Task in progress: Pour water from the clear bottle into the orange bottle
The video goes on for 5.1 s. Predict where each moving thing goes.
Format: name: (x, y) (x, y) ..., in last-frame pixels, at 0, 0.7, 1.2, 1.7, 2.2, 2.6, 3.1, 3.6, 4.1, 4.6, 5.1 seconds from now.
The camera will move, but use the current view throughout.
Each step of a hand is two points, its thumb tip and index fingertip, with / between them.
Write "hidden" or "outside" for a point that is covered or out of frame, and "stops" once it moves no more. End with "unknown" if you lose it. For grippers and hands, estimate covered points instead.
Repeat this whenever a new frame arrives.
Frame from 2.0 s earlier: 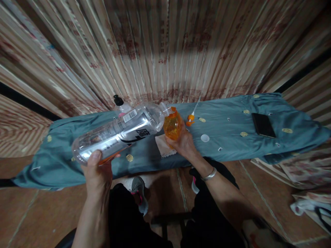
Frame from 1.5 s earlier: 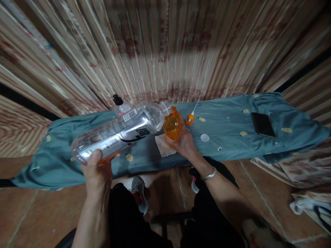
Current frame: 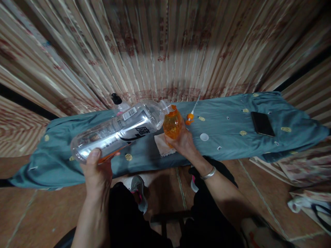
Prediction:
left hand: (103, 147)/(101, 138) (102, 147)/(102, 139) (101, 147)/(99, 140) (100, 148)/(97, 138) (100, 149)/(100, 141) (101, 149)/(95, 135) (103, 148)/(92, 133) (103, 149)/(94, 135) stops

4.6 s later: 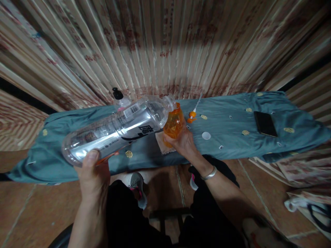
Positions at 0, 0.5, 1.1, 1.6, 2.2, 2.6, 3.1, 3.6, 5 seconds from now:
clear plastic bottle with silver label: (117, 128) (118, 128) (118, 127) (117, 127) (118, 128) (118, 128) (118, 128) (123, 129) (134, 131)
left hand: (102, 146)/(93, 131) (101, 147)/(92, 131) (102, 146)/(87, 129) (102, 146)/(90, 131) (101, 147)/(91, 131) (102, 146)/(91, 130) (103, 147)/(92, 131) (108, 147)/(101, 133) (115, 149)/(114, 138)

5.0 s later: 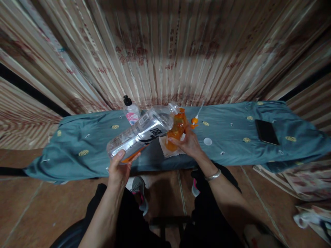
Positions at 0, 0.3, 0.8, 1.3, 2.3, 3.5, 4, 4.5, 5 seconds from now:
clear plastic bottle with silver label: (142, 134) (141, 135) (135, 137) stops
left hand: (126, 149)/(124, 139) (123, 149)/(123, 141) (117, 151)/(117, 142) (114, 151)/(115, 143) (131, 159)/(121, 140) (129, 159)/(123, 148) (127, 158)/(119, 145) (126, 159)/(121, 154) (125, 159)/(120, 152)

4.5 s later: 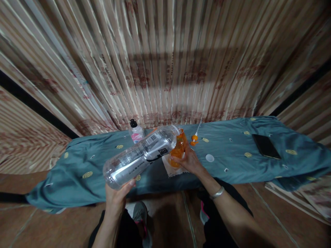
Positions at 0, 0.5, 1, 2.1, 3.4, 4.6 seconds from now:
left hand: (134, 179)/(128, 174) (133, 178)/(128, 171) (133, 178)/(127, 173) (133, 177)/(125, 167) (132, 178)/(124, 168) (131, 177)/(118, 159)

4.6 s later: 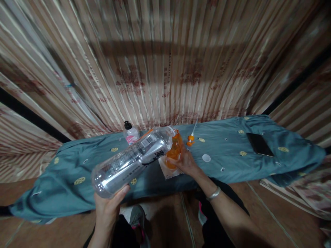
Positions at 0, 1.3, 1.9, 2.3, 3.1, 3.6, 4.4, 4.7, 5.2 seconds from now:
left hand: (125, 182)/(111, 164) (126, 183)/(115, 168) (126, 184)/(117, 170) (126, 183)/(117, 169) (127, 183)/(118, 169) (127, 184)/(117, 169) (126, 184)/(116, 169) stops

